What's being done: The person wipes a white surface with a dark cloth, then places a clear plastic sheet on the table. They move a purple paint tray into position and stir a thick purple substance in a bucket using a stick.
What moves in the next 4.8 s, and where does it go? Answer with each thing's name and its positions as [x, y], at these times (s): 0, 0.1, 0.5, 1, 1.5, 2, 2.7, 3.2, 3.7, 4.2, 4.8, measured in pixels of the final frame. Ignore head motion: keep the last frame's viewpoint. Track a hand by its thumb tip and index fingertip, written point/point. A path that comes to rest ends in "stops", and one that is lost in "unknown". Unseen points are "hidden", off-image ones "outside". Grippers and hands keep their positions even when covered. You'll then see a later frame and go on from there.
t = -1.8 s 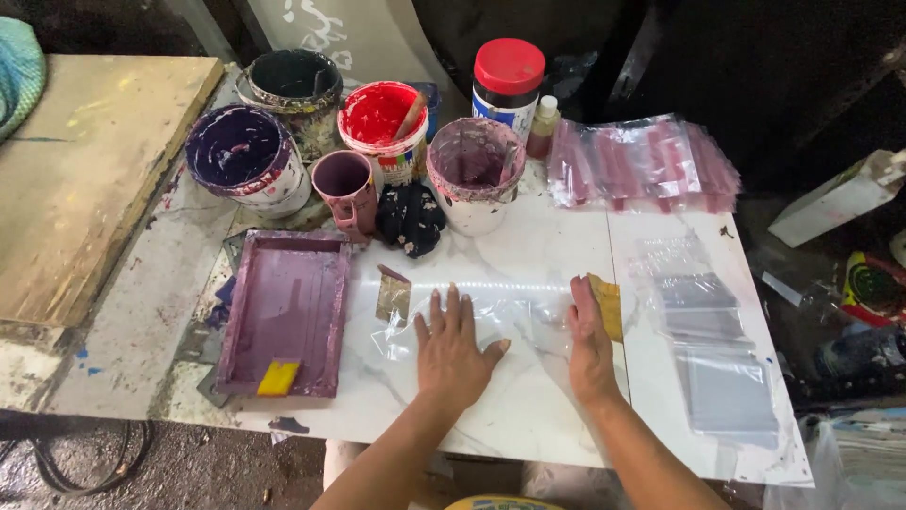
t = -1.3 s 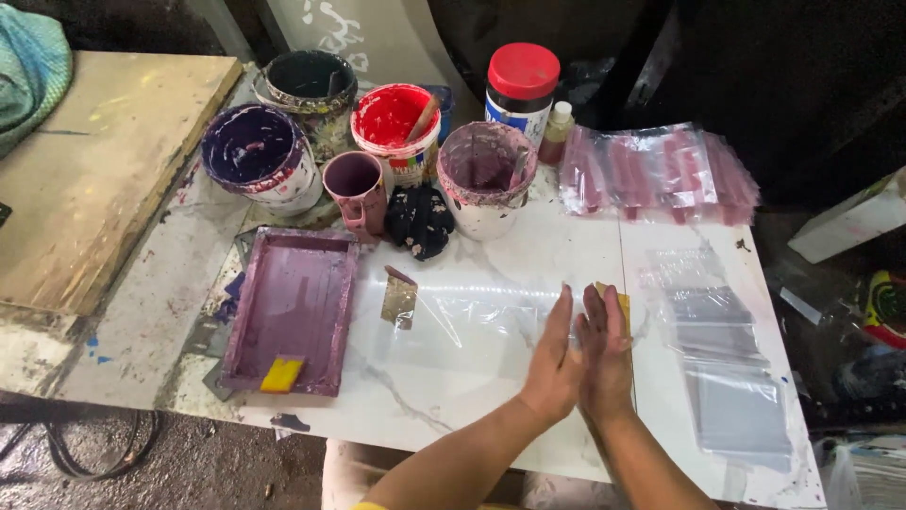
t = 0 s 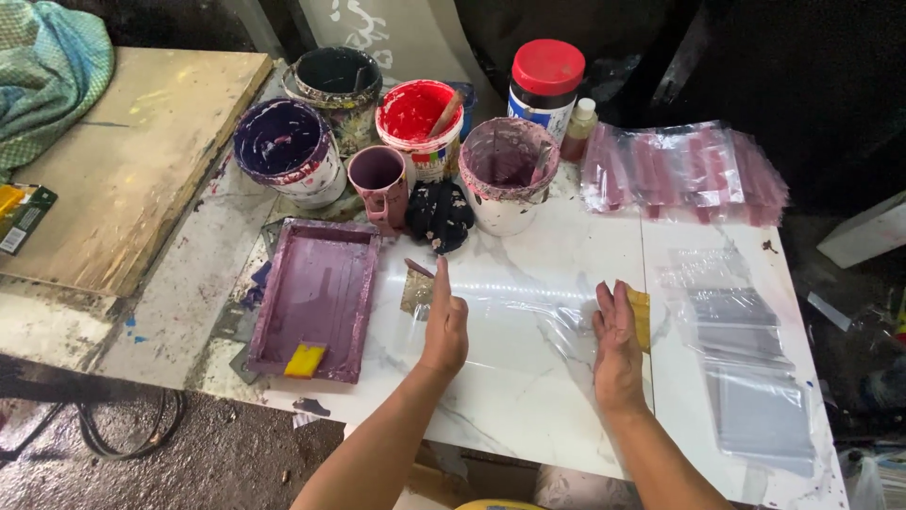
left hand: [453, 296]/[443, 260] [450, 298]/[440, 260] [445, 297]/[428, 256] [474, 319]/[449, 264] [594, 328]/[572, 274] [516, 310]/[496, 259] [534, 334]/[515, 282] [552, 345]/[521, 292] [454, 315]/[438, 274] [568, 366]/[539, 293] [498, 339]/[469, 293]

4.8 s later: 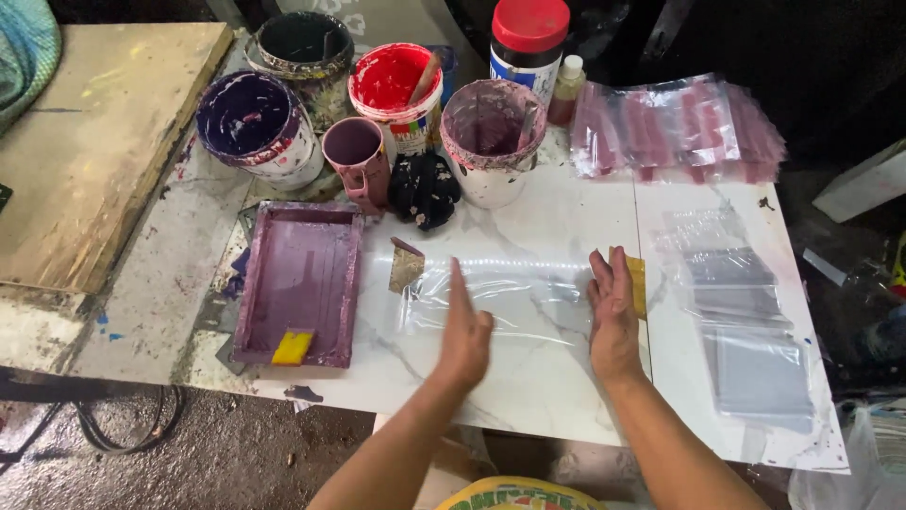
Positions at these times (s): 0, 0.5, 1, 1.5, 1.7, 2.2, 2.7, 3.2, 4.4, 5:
clear plastic sheet: [498, 302] [501, 315] [499, 310] [498, 315] [509, 306] [516, 305] [535, 297] [545, 299] [529, 297] [528, 296]
left hand: [486, 315]/[455, 268] [499, 320]/[465, 274] [492, 321]/[467, 283] [489, 315]/[461, 284] [468, 303]/[449, 280] [449, 297]/[424, 263] [601, 306]/[574, 253] [522, 272]/[501, 231] [578, 308]/[539, 250] [467, 276]/[456, 247]
right hand: [625, 299]/[620, 249] [648, 305]/[669, 273] [603, 303]/[613, 299] [616, 306]/[623, 286] [638, 306]/[647, 279] [678, 287]/[709, 252] [643, 290]/[648, 245] stops

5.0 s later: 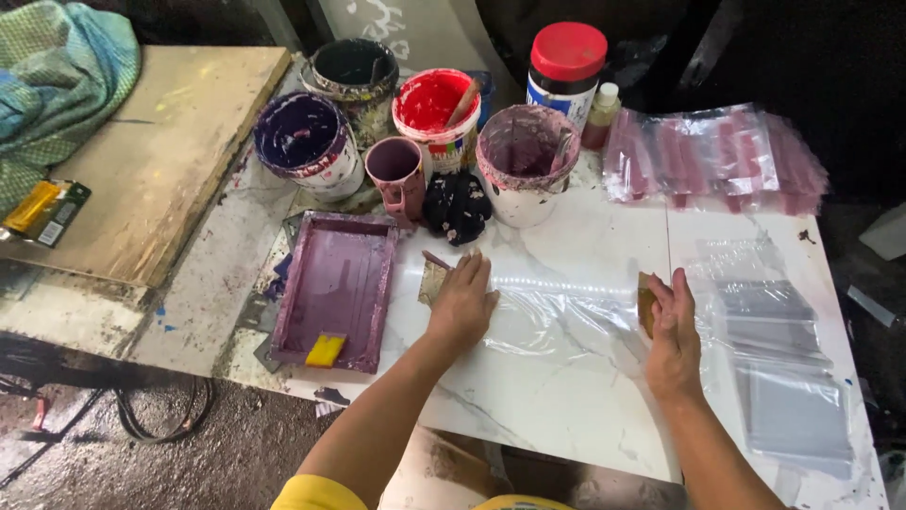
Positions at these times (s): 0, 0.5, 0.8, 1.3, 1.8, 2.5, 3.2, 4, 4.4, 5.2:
left hand: [495, 291]/[485, 262] [492, 294]/[485, 283] [488, 277]/[485, 277] [481, 274]/[479, 275] [477, 275]/[470, 279] [570, 318]/[549, 268] [569, 348]/[525, 291] [483, 328]/[461, 332] [487, 324]/[467, 324] [486, 331]/[473, 330]
right hand: [673, 312]/[682, 272] [680, 303]/[683, 269] [675, 301]/[685, 268] [671, 304]/[682, 269] [671, 306]/[683, 269] [669, 307]/[682, 269] [681, 313]/[683, 271] [620, 342]/[647, 282] [632, 344]/[655, 285] [644, 337]/[665, 283]

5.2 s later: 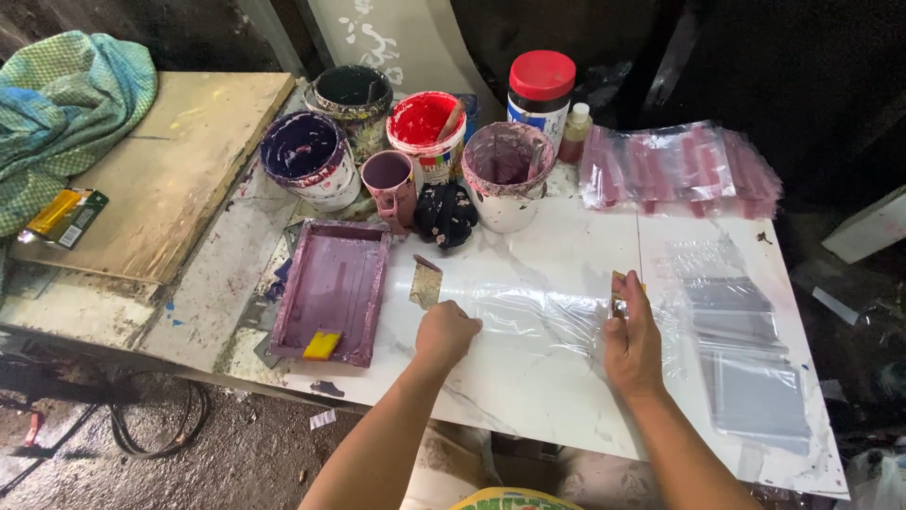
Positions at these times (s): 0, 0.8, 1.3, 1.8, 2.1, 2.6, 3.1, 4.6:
clear plastic sheet: [534, 316] [525, 305] [517, 307] [513, 314] [512, 313] [513, 315] [512, 316] [510, 309]
left hand: [475, 324]/[463, 325] [461, 317]/[456, 315] [426, 314]/[433, 322] [410, 306]/[409, 315] [406, 308]/[406, 316] [406, 310]/[407, 316] [433, 304]/[410, 285] [601, 358]/[592, 318]
right hand: [614, 318]/[633, 272] [651, 324]/[668, 280] [637, 347]/[648, 321] [593, 373]/[606, 344] [591, 375]/[605, 347] [588, 376]/[602, 348] [599, 372]/[611, 341] [609, 383]/[627, 346]

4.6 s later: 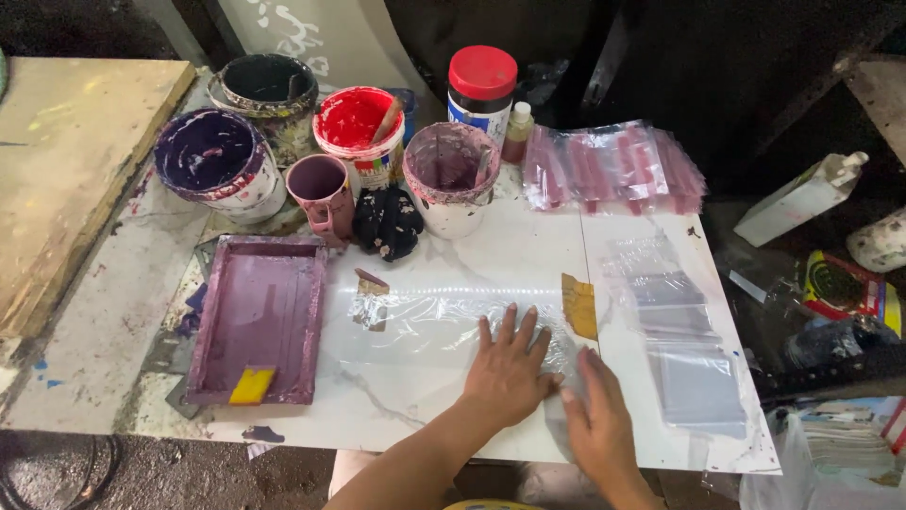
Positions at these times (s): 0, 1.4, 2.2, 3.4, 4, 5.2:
purple framed paint tray with yellow squeegee: [260, 319] [260, 319] [260, 319] [259, 320] [267, 317] [515, 340]
left hand: [560, 371]/[547, 328] [464, 345]/[428, 308] [457, 352]/[413, 311] [172, 357]/[166, 337] [172, 355]/[185, 340] [450, 371]/[461, 348]
right hand: [568, 394]/[583, 354] [515, 350]/[540, 308] [527, 352]/[557, 305] [334, 386]/[333, 347] [301, 383]/[312, 342] [580, 400]/[574, 368]

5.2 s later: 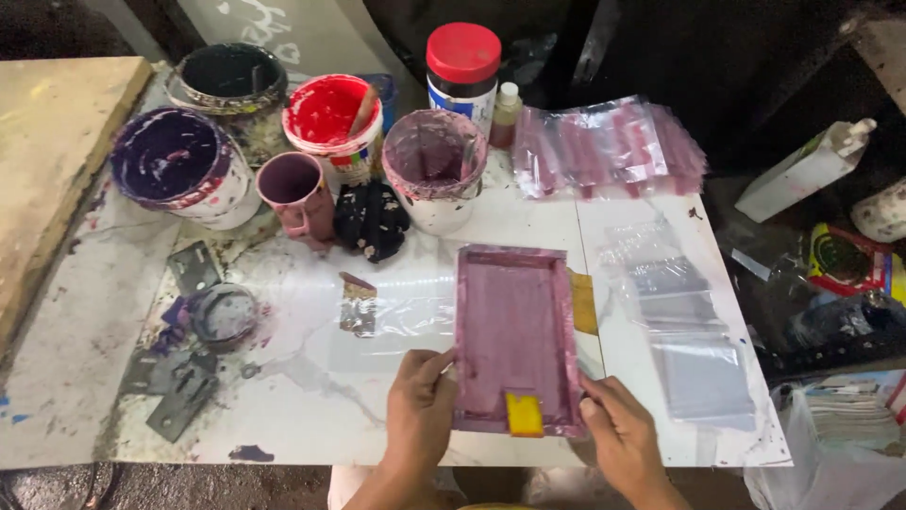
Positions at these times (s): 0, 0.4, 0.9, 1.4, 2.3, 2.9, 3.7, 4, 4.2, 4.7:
purple framed paint tray with yellow squeegee: [515, 339] [567, 344] [570, 366] [560, 366] [571, 357] [569, 355] [554, 346] [553, 342] stops
left hand: [448, 379]/[458, 353] [504, 366]/[512, 347] [511, 396]/[511, 372] [500, 396]/[502, 373] [512, 382]/[513, 360] [509, 381]/[510, 359] [496, 378]/[497, 356] stops
right hand: [585, 403]/[578, 369] [637, 398]/[633, 379] [641, 410]/[636, 401] [632, 409]/[627, 398] [641, 404]/[640, 388] [637, 401]/[633, 387] [620, 391]/[616, 374] [618, 386]/[614, 368] stops

